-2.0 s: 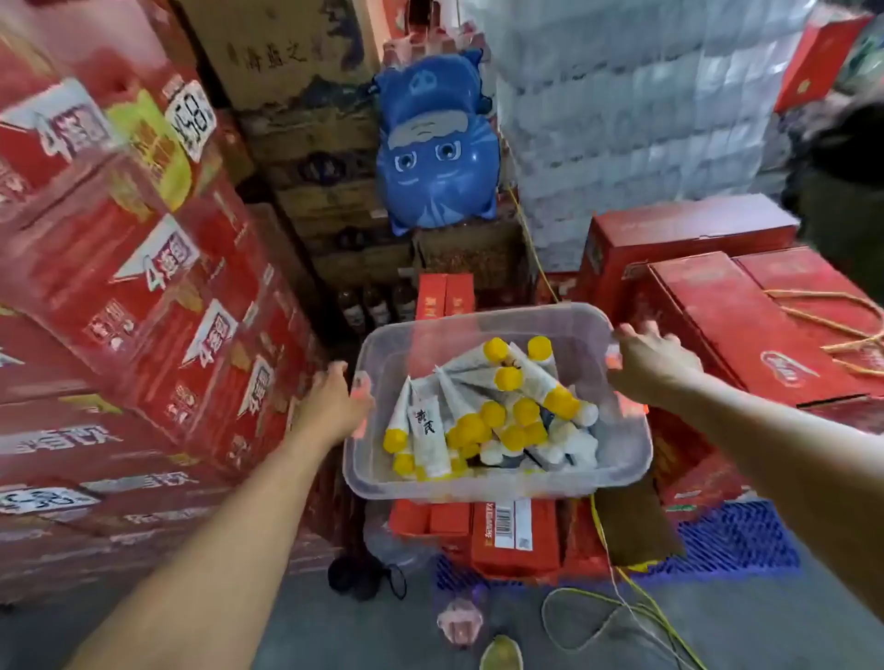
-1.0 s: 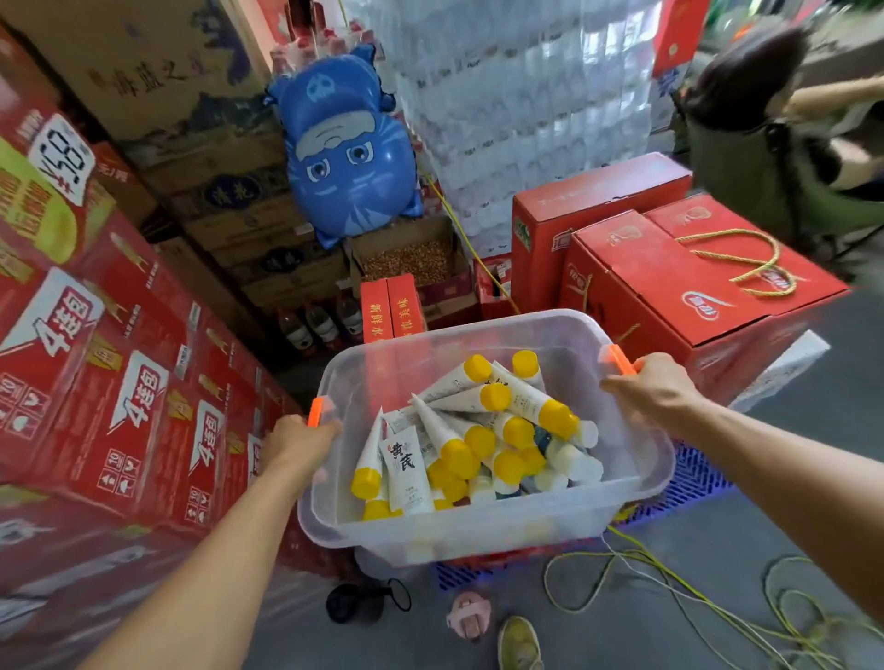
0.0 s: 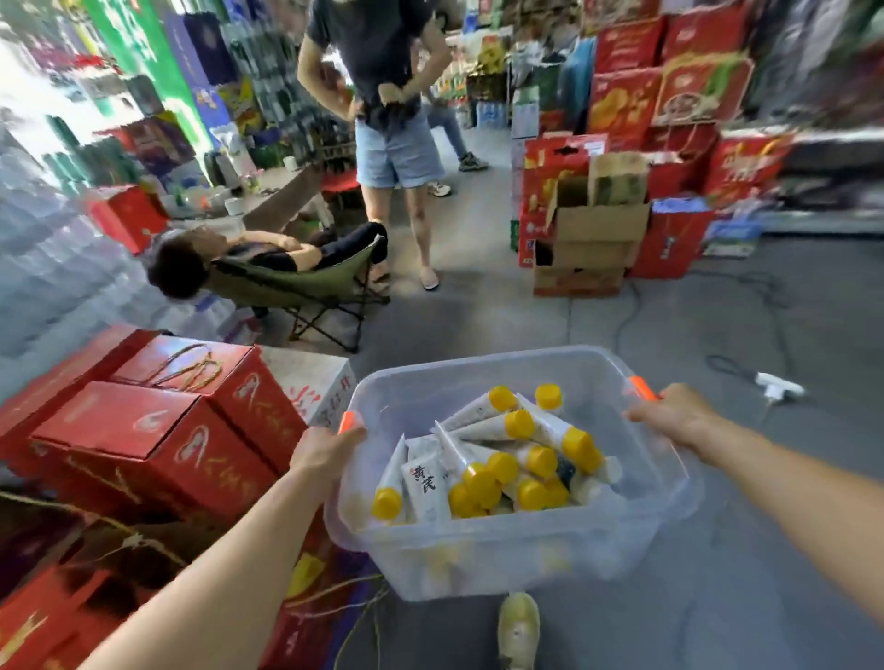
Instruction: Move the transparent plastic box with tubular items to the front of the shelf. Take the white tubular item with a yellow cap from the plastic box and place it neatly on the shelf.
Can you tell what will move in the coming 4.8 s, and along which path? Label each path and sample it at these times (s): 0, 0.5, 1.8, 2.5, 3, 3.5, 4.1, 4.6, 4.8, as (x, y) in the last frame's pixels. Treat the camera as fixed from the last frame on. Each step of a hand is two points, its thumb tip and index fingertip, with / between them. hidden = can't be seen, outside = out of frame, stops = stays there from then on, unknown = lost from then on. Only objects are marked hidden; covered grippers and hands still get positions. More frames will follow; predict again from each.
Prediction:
transparent plastic box with orange handles: (508, 470) (671, 290) (871, 80) outside outside outside outside outside outside
white tube with yellow cap: (552, 426) (552, 426) (552, 426) (552, 426) (552, 426) (552, 426) (552, 426) (552, 426) outside
white tube with yellow cap: (463, 461) (463, 461) (463, 461) (463, 461) (463, 461) (463, 461) (463, 461) (463, 461) outside
left hand: (365, 422)/(354, 453) (549, 263)/(538, 282) (785, 90)/(773, 102) outside outside outside outside outside outside
right hand: (622, 415)/(648, 424) (798, 311)/(809, 309) outside outside outside outside outside outside outside

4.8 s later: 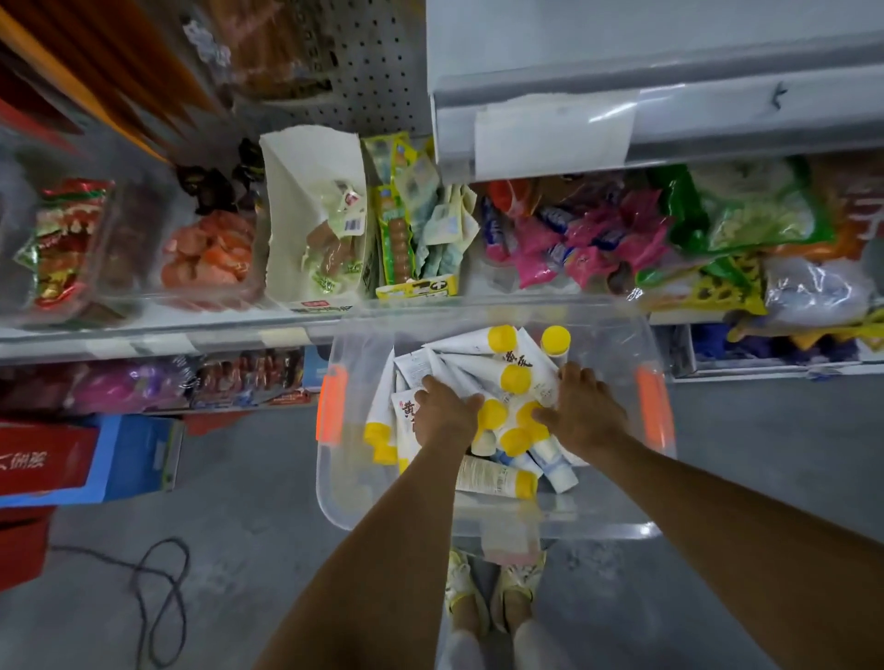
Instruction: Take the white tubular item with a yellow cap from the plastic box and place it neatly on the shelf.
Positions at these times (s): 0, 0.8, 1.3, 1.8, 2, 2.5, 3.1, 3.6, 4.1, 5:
white tube with yellow cap: (539, 367) (471, 360) hidden hidden hidden hidden hidden hidden hidden hidden
white tube with yellow cap: (446, 376) (386, 363) hidden hidden hidden hidden hidden hidden hidden hidden
left hand: (477, 393)/(425, 380) (422, 400)/(424, 358) unknown
right hand: (532, 408)/(567, 373) (479, 395)/(495, 372) unknown

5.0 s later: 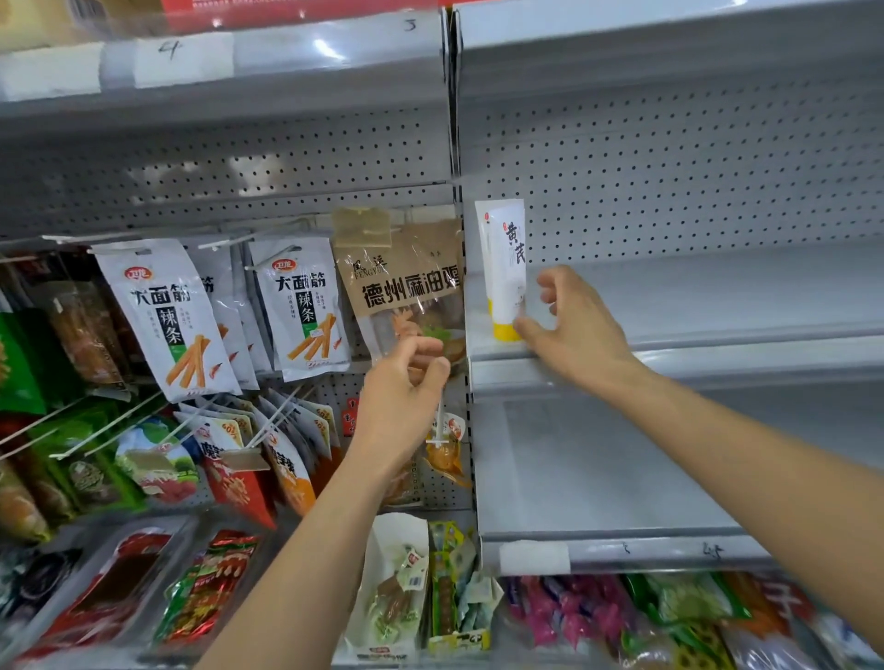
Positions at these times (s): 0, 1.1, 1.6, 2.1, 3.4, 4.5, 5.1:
white tube with yellow cap: hidden outside outside outside (512, 321) (570, 248) (638, 223)
white tube with yellow cap: hidden outside outside outside (406, 376) (511, 309) (521, 302)
left hand: (441, 354)/(445, 344) outside outside outside (429, 376)/(413, 349) (536, 307)/(489, 287) (547, 311)/(500, 286)
right hand: (518, 320)/(540, 281) outside outside outside (504, 368)/(514, 343) (550, 285)/(562, 263) (527, 360)/(528, 335)

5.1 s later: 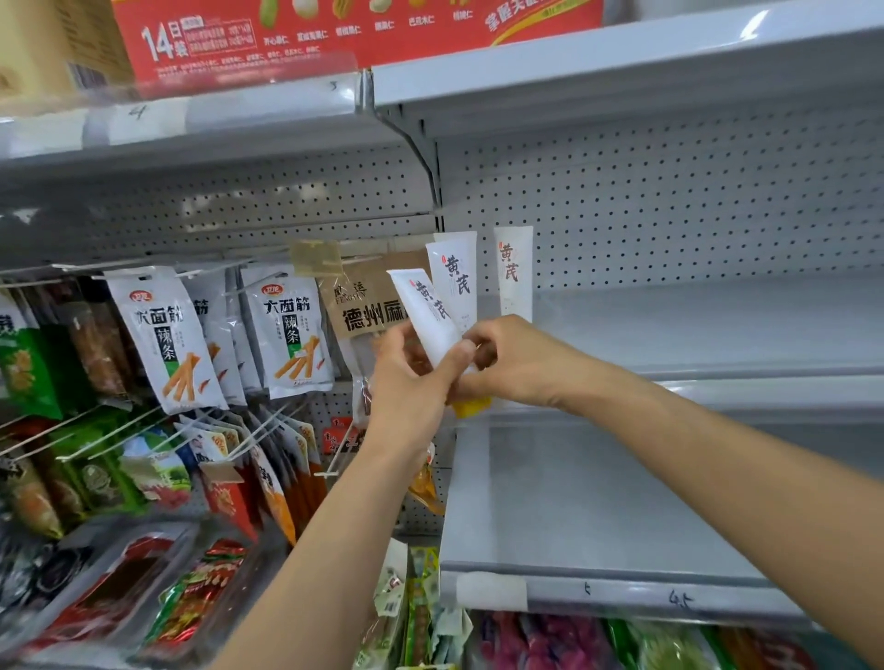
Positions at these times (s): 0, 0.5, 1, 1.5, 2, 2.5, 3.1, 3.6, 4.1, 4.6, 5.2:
white tube with yellow cap: (438, 336) (508, 287) (512, 299) (507, 296) (509, 284) stops
white tube with yellow cap: hidden hidden hidden hidden outside outside outside outside (495, 647) (601, 378) (602, 288)
white tube with yellow cap: hidden hidden hidden hidden hidden hidden outside outside (411, 617) (455, 425) (503, 350)
left hand: (467, 344)/(430, 318) (462, 370)/(452, 349) (474, 378)/(466, 361) (492, 396)/(482, 381) (467, 587)/(459, 572) outside outside outside (442, 646)/(410, 615) (489, 453)/(446, 423) (535, 374)/(490, 347)
right hand: (442, 391)/(454, 366) (491, 339)/(510, 307) (497, 345)/(516, 316) (526, 342)/(536, 312) (502, 566)/(496, 539) outside outside outside (504, 650)/(506, 623) (584, 399)/(596, 391) (571, 330)/(588, 300)

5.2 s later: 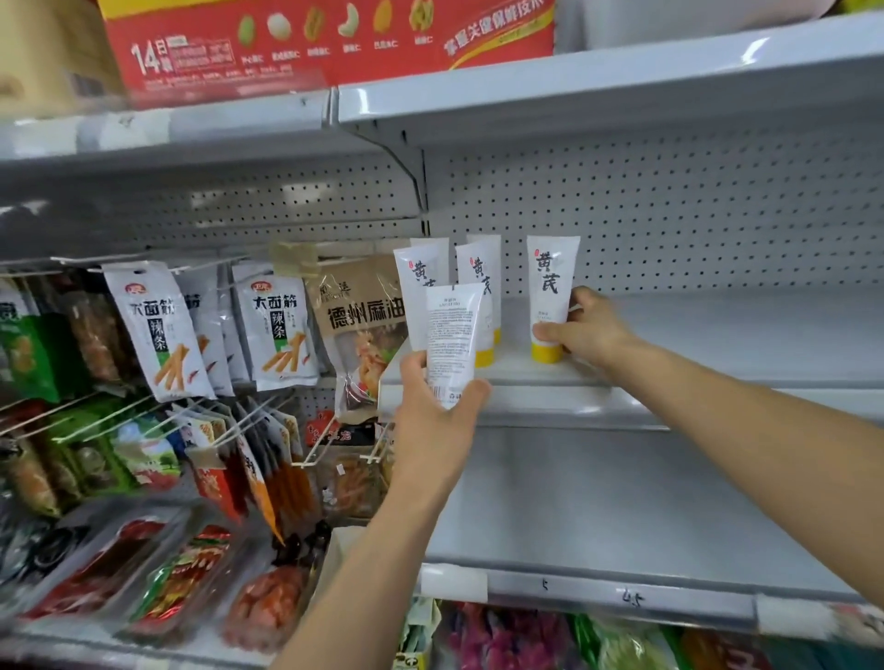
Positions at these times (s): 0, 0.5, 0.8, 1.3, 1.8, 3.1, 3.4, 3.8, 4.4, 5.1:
white tube with yellow cap: (550, 297) (544, 288) (544, 289) (563, 275) stops
white tube with yellow cap: (452, 352) (454, 347) (467, 349) (483, 343) (533, 299) stops
left hand: (482, 376)/(443, 349) (484, 368)/(447, 343) (494, 371)/(461, 340) (517, 368)/(491, 335) (498, 380)/(482, 352) (488, 427)/(476, 403) (465, 531)/(458, 510) outside outside outside
right hand: (531, 335)/(550, 308) (527, 321)/(548, 295) (548, 319)/(566, 295) (492, 414)/(479, 399) (515, 360)/(525, 326) (545, 367)/(552, 340) (495, 520)/(491, 491) outside outside outside

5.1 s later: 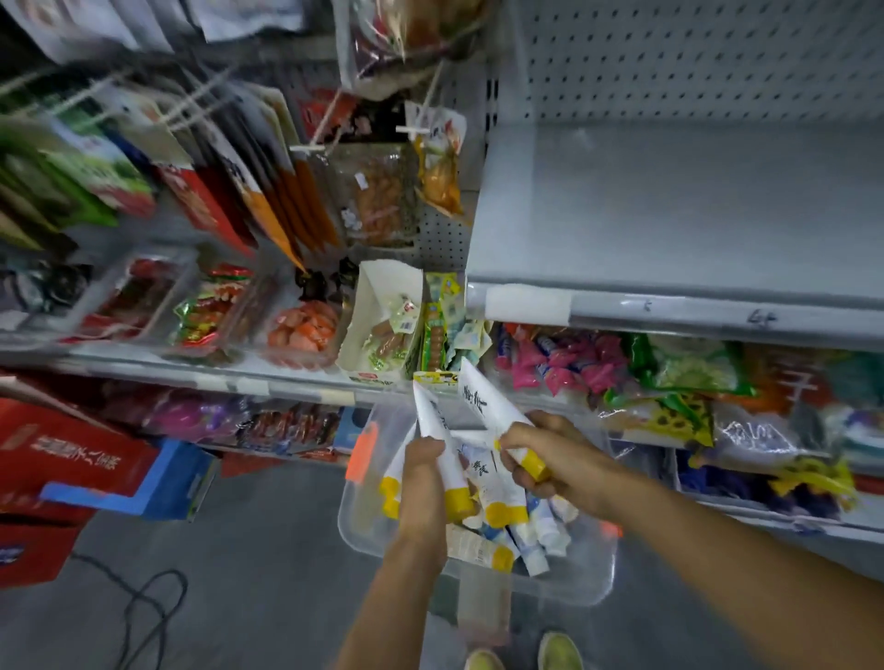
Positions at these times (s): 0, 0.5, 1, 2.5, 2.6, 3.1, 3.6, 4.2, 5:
white tube with yellow cap: (441, 449) (513, 263) hidden hidden hidden hidden outside outside hidden
left hand: (449, 448)/(469, 466) (542, 290)/(513, 238) outside outside unknown
right hand: (501, 443)/(501, 443) (593, 333)/(567, 277) unknown

